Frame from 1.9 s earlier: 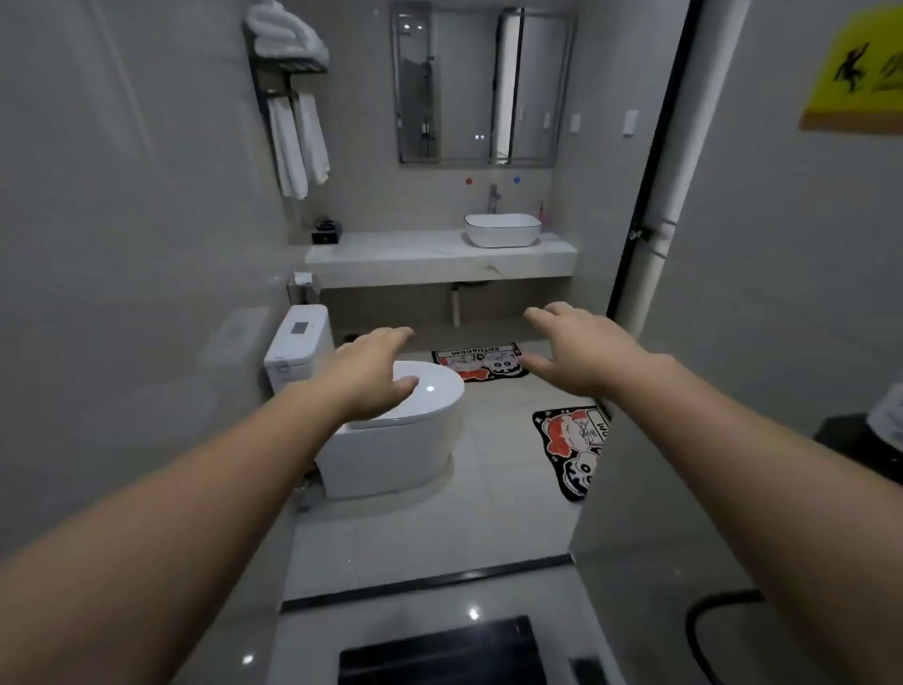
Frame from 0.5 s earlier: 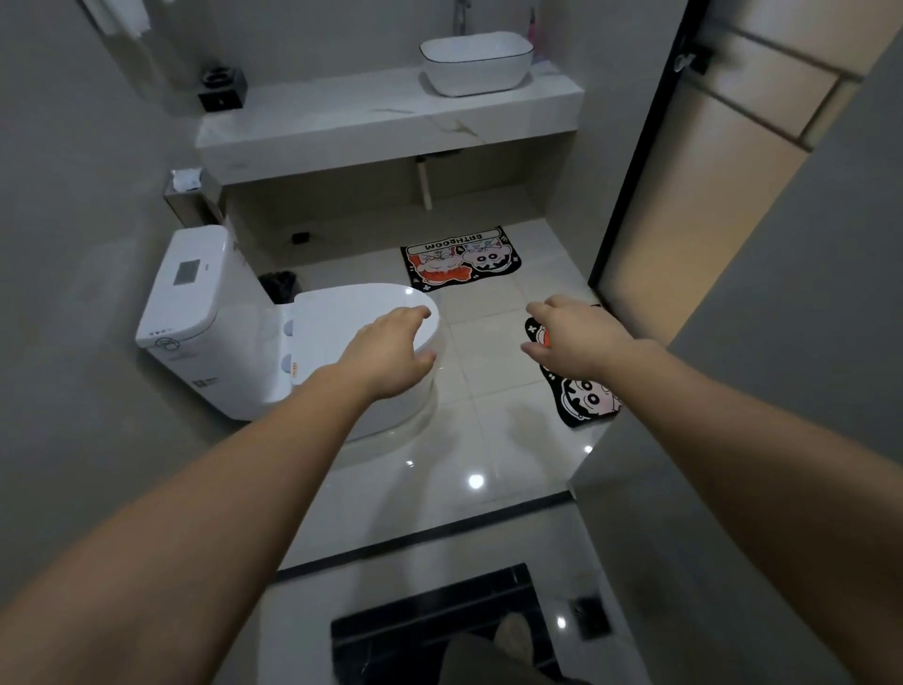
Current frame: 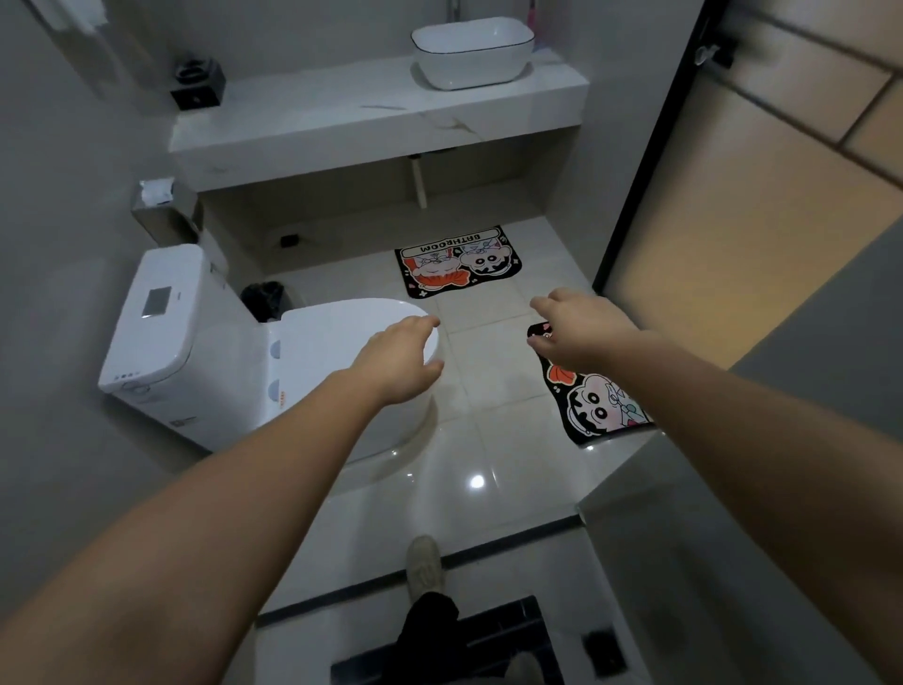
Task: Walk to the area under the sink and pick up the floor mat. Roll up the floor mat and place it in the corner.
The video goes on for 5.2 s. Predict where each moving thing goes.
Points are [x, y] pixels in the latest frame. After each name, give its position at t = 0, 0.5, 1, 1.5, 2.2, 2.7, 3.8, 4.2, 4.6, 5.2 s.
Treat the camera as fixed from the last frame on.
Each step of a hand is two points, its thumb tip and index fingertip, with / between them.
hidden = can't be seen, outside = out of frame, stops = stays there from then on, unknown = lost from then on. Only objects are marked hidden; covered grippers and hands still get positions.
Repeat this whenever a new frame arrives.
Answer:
left hand: [440, 359]/[434, 314] [405, 267]/[405, 234] [402, 244]/[402, 219] [452, 196]/[449, 176] [463, 156]/[456, 142] [438, 137]/[434, 128] [428, 120]/[425, 121] [408, 137]/[408, 137] [423, 181]/[425, 178] [451, 233]/[457, 227]
right hand: [530, 335]/[538, 307] [483, 254]/[497, 234] [482, 229]/[494, 213] [519, 180]/[522, 169] [518, 141]/[518, 133] [494, 122]/[496, 117] [471, 113]/[474, 119] [459, 134]/[462, 139] [473, 174]/[475, 177] [477, 236]/[477, 233]

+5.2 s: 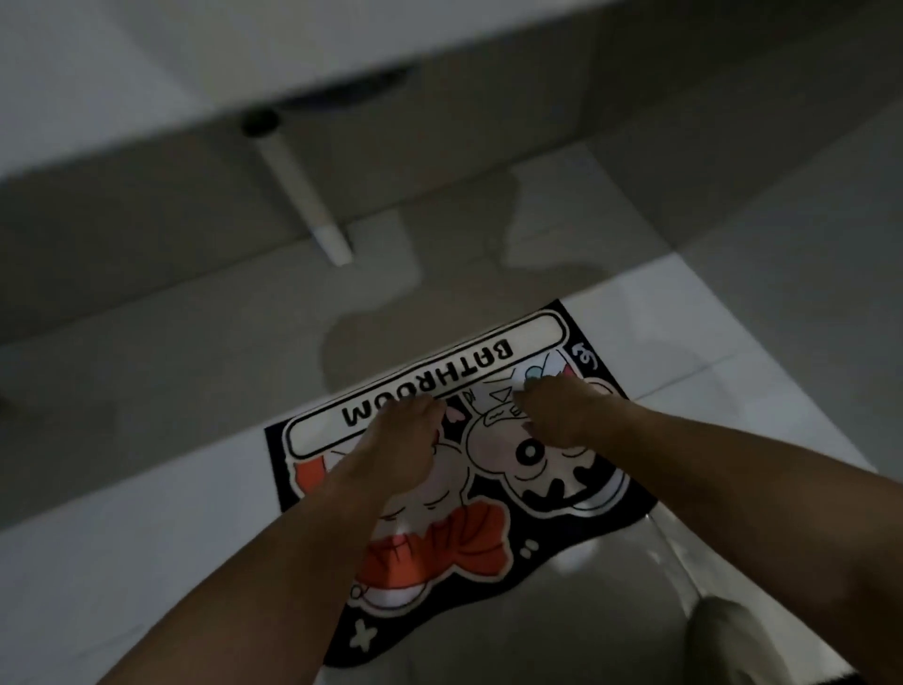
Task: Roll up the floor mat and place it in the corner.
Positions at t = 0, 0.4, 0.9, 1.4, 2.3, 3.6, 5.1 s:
cartoon bathroom floor mat: [460, 466] [460, 466] [464, 466] [480, 444] [486, 406] [476, 402] [468, 391]
left hand: [429, 437]/[447, 394] [460, 427]/[473, 375] [464, 427]/[476, 378] [509, 364]/[499, 292] [426, 309]/[418, 304] [405, 300]/[391, 291] [411, 286]/[409, 261]
right hand: [525, 419]/[520, 391] [585, 406]/[602, 368] [575, 420]/[592, 412] [553, 329]/[547, 318] [520, 276]/[523, 274] [528, 293]/[492, 252] [526, 289]/[469, 237]

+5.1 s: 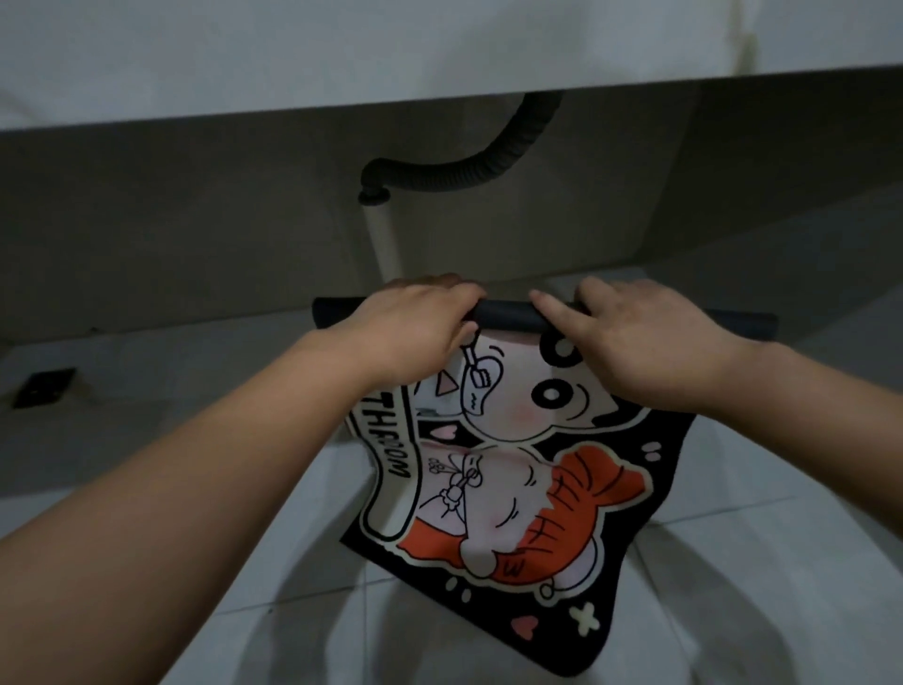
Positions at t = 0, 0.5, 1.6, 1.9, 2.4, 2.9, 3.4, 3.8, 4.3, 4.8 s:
cartoon bathroom floor mat: [511, 438] [514, 437] [509, 429] [504, 422] [507, 416] [506, 416] [496, 407] [507, 402] [498, 408] [497, 389]
left hand: [482, 316]/[485, 298] [496, 347]/[497, 318] [480, 362]/[476, 347] [517, 373]/[482, 337] [478, 375]/[473, 356] [482, 398]/[479, 347] [493, 362]/[481, 338] [481, 409]/[479, 377] [489, 373]/[487, 349] [470, 414]/[470, 389]
right hand: [587, 342]/[542, 286] [531, 352]/[536, 317] [531, 352]/[519, 330] [531, 380]/[532, 362] [501, 379]/[521, 346] [529, 369]/[518, 348] [524, 399]/[523, 377] [552, 371]/[541, 355] [517, 418]/[517, 388] [534, 378]/[529, 361]

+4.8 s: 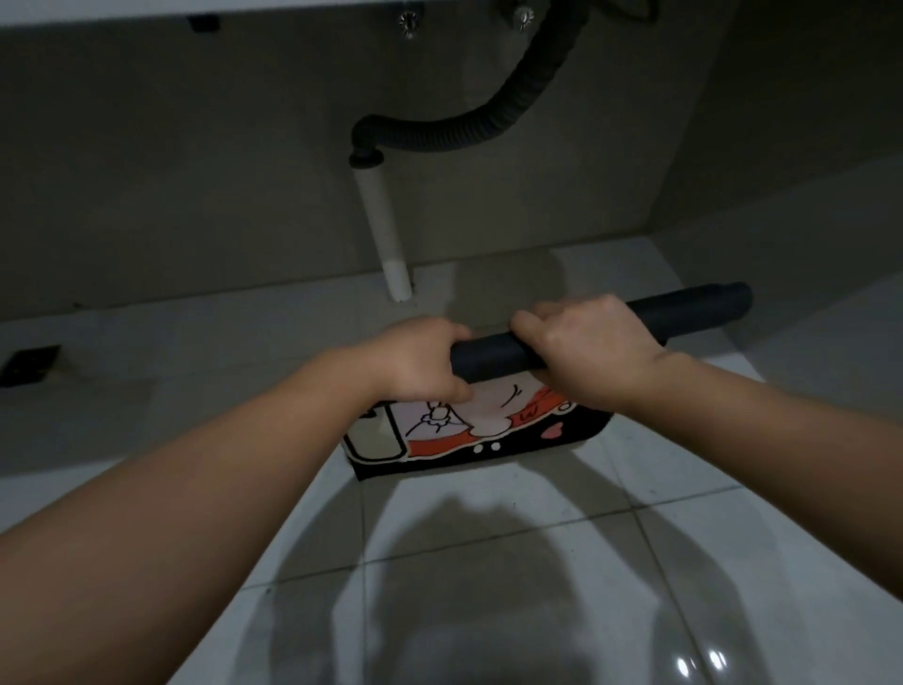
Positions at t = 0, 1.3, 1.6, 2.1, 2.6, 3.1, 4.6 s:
cartoon bathroom floor mat: [501, 367] [498, 363] [500, 364] [494, 363] [501, 370] [506, 369] [533, 377]
left hand: [472, 394]/[471, 366] [471, 363]/[473, 328] [491, 396]/[483, 356] [476, 366]/[475, 331] [479, 378]/[475, 346] [491, 412]/[475, 368] [480, 391]/[477, 364]
right hand: [540, 355]/[535, 336] [533, 384]/[524, 361] [556, 371]/[548, 340] [521, 393]/[514, 360] [522, 397]/[511, 352] [536, 376]/[531, 346] [624, 423]/[592, 398]

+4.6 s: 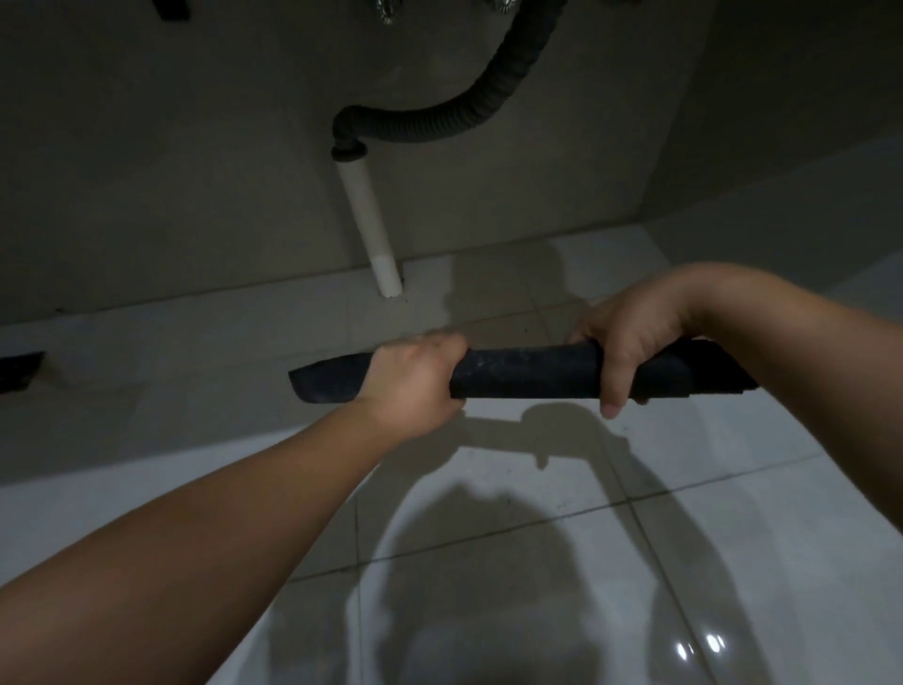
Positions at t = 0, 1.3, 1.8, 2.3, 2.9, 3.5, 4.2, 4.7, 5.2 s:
cartoon bathroom floor mat: [522, 373] [597, 412] [584, 419] [575, 426] [589, 437] [692, 435] [752, 299] [735, 311] [731, 317]
left hand: [470, 388]/[465, 360] [623, 455]/[595, 408] [620, 448]/[578, 400] [614, 448]/[568, 395] [625, 441]/[597, 394] [715, 448]/[716, 398] [785, 313]/[797, 341] [769, 348]/[767, 357] [747, 374]/[747, 372]
right hand: [616, 418]/[583, 393] [581, 235]/[576, 210] [521, 301]/[532, 233] [514, 348]/[527, 275] [541, 385]/[553, 350] [761, 407]/[790, 439] [826, 353]/[818, 336] [779, 407]/[778, 377] [780, 410]/[758, 409]

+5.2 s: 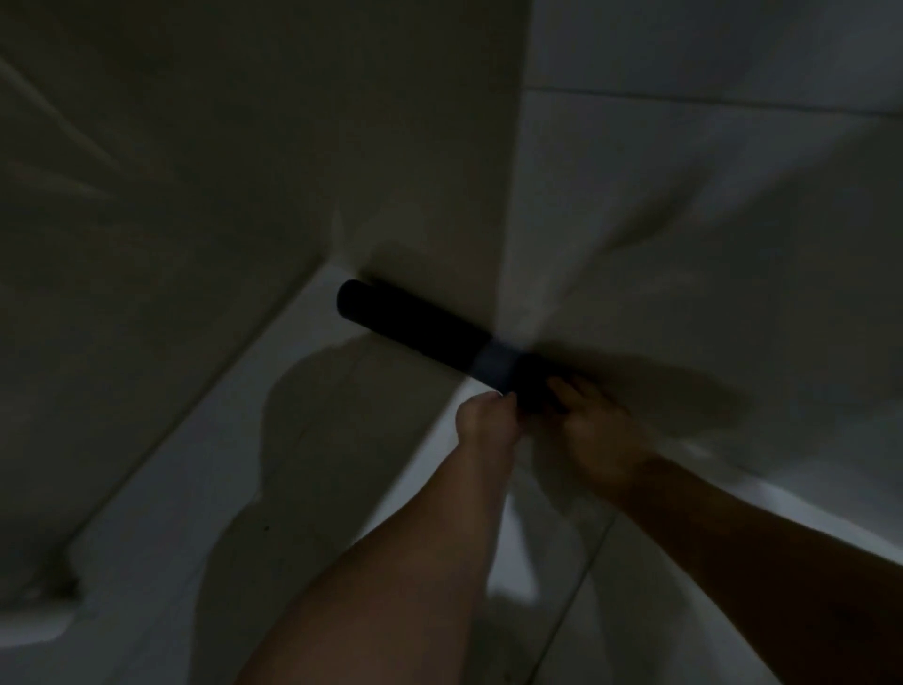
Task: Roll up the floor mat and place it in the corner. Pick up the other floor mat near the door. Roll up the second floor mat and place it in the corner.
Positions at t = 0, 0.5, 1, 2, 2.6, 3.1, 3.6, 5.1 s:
cartoon bathroom floor mat: [454, 343] [481, 356] [481, 356] hidden hidden hidden hidden hidden
left hand: [517, 400]/[516, 396] [686, 511]/[686, 514] outside unknown
right hand: [571, 435]/[557, 431] [759, 505]/[725, 485] outside unknown

